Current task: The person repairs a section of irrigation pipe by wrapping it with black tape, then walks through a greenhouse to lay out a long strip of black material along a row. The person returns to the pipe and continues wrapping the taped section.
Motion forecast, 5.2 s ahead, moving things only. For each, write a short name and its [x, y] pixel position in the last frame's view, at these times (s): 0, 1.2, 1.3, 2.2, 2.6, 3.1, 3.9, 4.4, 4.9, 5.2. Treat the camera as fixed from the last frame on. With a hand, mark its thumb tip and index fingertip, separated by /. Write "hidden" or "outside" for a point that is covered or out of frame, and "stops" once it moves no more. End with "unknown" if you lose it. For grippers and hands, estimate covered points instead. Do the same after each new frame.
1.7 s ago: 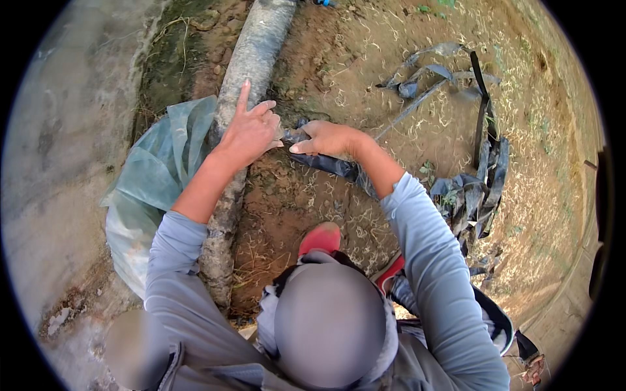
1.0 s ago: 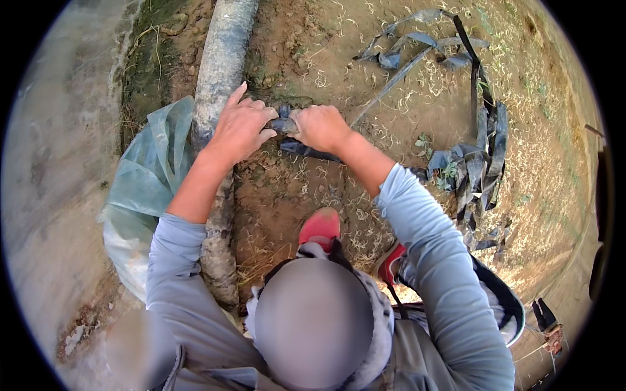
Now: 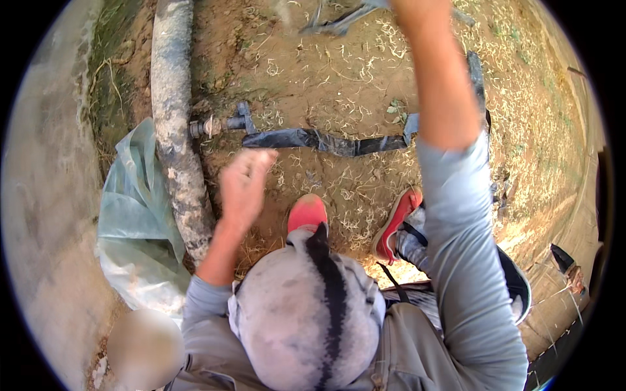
long black drip irrigation tape: [328, 143] [310, 148] [312, 149] [312, 145] [309, 144] [302, 145] [323, 140] [316, 138] [348, 133] [346, 127]
left hand: [265, 159]/[265, 146] [242, 158]/[241, 157] [244, 157]/[242, 158] [258, 160]/[256, 149] [255, 154]/[258, 152] [236, 159]/[238, 158] [227, 158]/[231, 159] [256, 149]/[256, 147] [250, 152]/[241, 141] [233, 138]/[233, 133]

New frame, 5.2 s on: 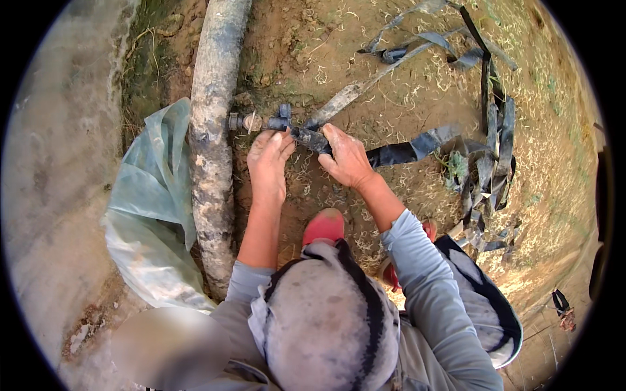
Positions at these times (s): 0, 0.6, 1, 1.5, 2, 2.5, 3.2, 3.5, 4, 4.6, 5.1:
long black drip irrigation tape: [389, 154] [387, 143] [384, 142] [383, 143] [383, 147] [385, 161] [371, 152] [371, 166] [370, 162] [370, 157] [325, 137]
left hand: [275, 136]/[275, 130] [255, 122]/[263, 116] [256, 122]/[264, 117] [259, 123]/[261, 121] [264, 123]/[264, 122] [303, 144]/[299, 141] [261, 123]/[264, 117] [255, 120]/[263, 117] [257, 120]/[262, 118] [253, 120]/[258, 110] [246, 120]/[259, 112]
right hand: [324, 152]/[327, 133] [321, 141]/[321, 121] [318, 142]/[317, 121] [317, 144]/[315, 123] [301, 141]/[308, 125] [310, 169]/[311, 150] [326, 142]/[327, 126] [316, 140]/[316, 124] [312, 139]/[312, 122] [303, 133]/[306, 116] [277, 146]/[289, 131]

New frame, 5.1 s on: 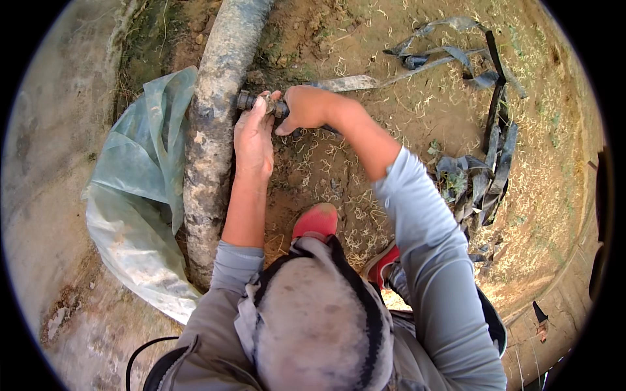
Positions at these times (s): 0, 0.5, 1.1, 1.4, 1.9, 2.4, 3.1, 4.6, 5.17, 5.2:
long black drip irrigation tape: [335, 130] [368, 134] [390, 139] [378, 139] [378, 138] [372, 136] [371, 132] [382, 138] [386, 141] [386, 142]
left hand: [257, 99]/[270, 93] [261, 99]/[270, 94] [259, 101]/[269, 95] [257, 101]/[267, 94] [254, 100]/[265, 93] [250, 100]/[262, 94] [268, 111]/[270, 99] [282, 118]/[286, 113] [279, 110]/[276, 109] [279, 111]/[276, 110]
right hand: [283, 131]/[298, 118] [300, 115]/[301, 110] [277, 129]/[286, 118] [295, 112]/[295, 109] [287, 114]/[281, 110] [272, 113]/[274, 109] [314, 167]/[325, 144] [292, 110]/[294, 105] [292, 105]/[300, 98] [292, 105]/[301, 98]

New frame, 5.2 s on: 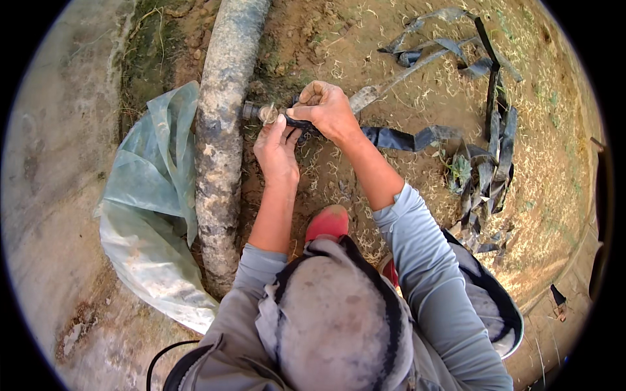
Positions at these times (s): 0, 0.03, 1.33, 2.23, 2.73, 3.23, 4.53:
long black drip irrigation tape: [388, 139] [389, 139] [394, 141] [371, 132] [423, 151] [394, 138] [394, 139]
left hand: [282, 118]/[279, 118] [282, 119]/[279, 118] [272, 101]/[275, 104] [271, 105]/[268, 102] [277, 113]/[266, 108] [277, 115]/[265, 111] [278, 102]/[276, 113]
right hand: [293, 112]/[301, 105] [294, 112]/[302, 105] [293, 141]/[303, 130] [433, 154]/[431, 135] [311, 144]/[294, 94] [291, 129]/[295, 125] [294, 127]/[299, 124]

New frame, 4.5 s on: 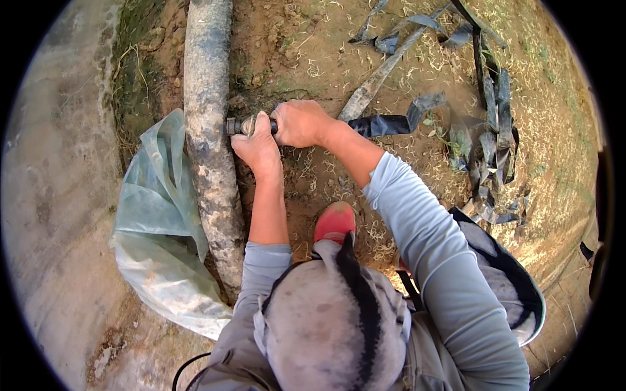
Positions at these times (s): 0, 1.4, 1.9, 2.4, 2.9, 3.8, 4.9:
long black drip irrigation tape: [383, 125] [327, 126] [390, 129] [315, 180] [494, 127] [496, 151] [496, 151]
short muddy piece of drip tape: [381, 72] [381, 72] [381, 72] [381, 72] [417, 81] hidden hidden
left hand: [261, 112]/[261, 122] [257, 111]/[254, 121] [325, 156]/[317, 165] [380, 245]/[386, 222] [451, 244]/[461, 189] unknown
right hand: [281, 133]/[287, 128] [370, 128]/[367, 122] [497, 148]/[497, 130] [449, 142]/[451, 134] [448, 70]/[447, 63] unknown

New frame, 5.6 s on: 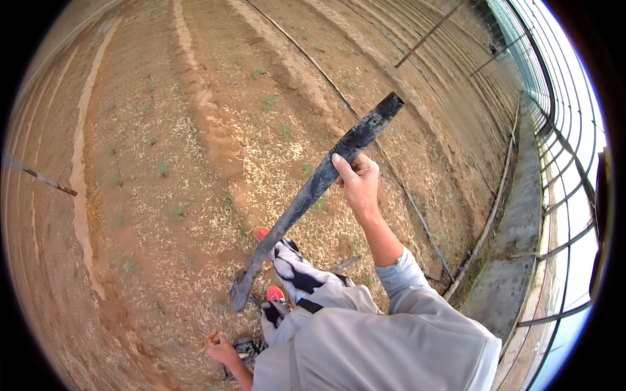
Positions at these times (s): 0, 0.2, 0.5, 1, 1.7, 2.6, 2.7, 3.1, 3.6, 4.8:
long black drip irrigation tape: [246, 350] [246, 350] [246, 350] [246, 350] [246, 350] [246, 350] [267, 311] [279, 357] [236, 333] [239, 45]
short muddy piece of drip tape: [313, 191] [217, 154] [153, 254] [269, 369] outside hidden hidden hidden outside hidden
left hand: [220, 335]/[214, 333] [221, 320]/[217, 319] [231, 250]/[208, 254] [277, 375]/[278, 372] [326, 327]/[328, 325] [291, 294]/[294, 300] [295, 295]/[298, 301] [310, 306]/[298, 302] [262, 343]/[242, 318] [97, 151]/[102, 146]
right hand: [335, 156]/[333, 160] [266, 113]/[268, 119] [193, 185]/[198, 189] [231, 290]/[233, 288] [248, 306]/[247, 304] [307, 289]/[306, 293] [307, 288]/[306, 290] [306, 314]/[305, 319] [255, 333]/[250, 341] outside

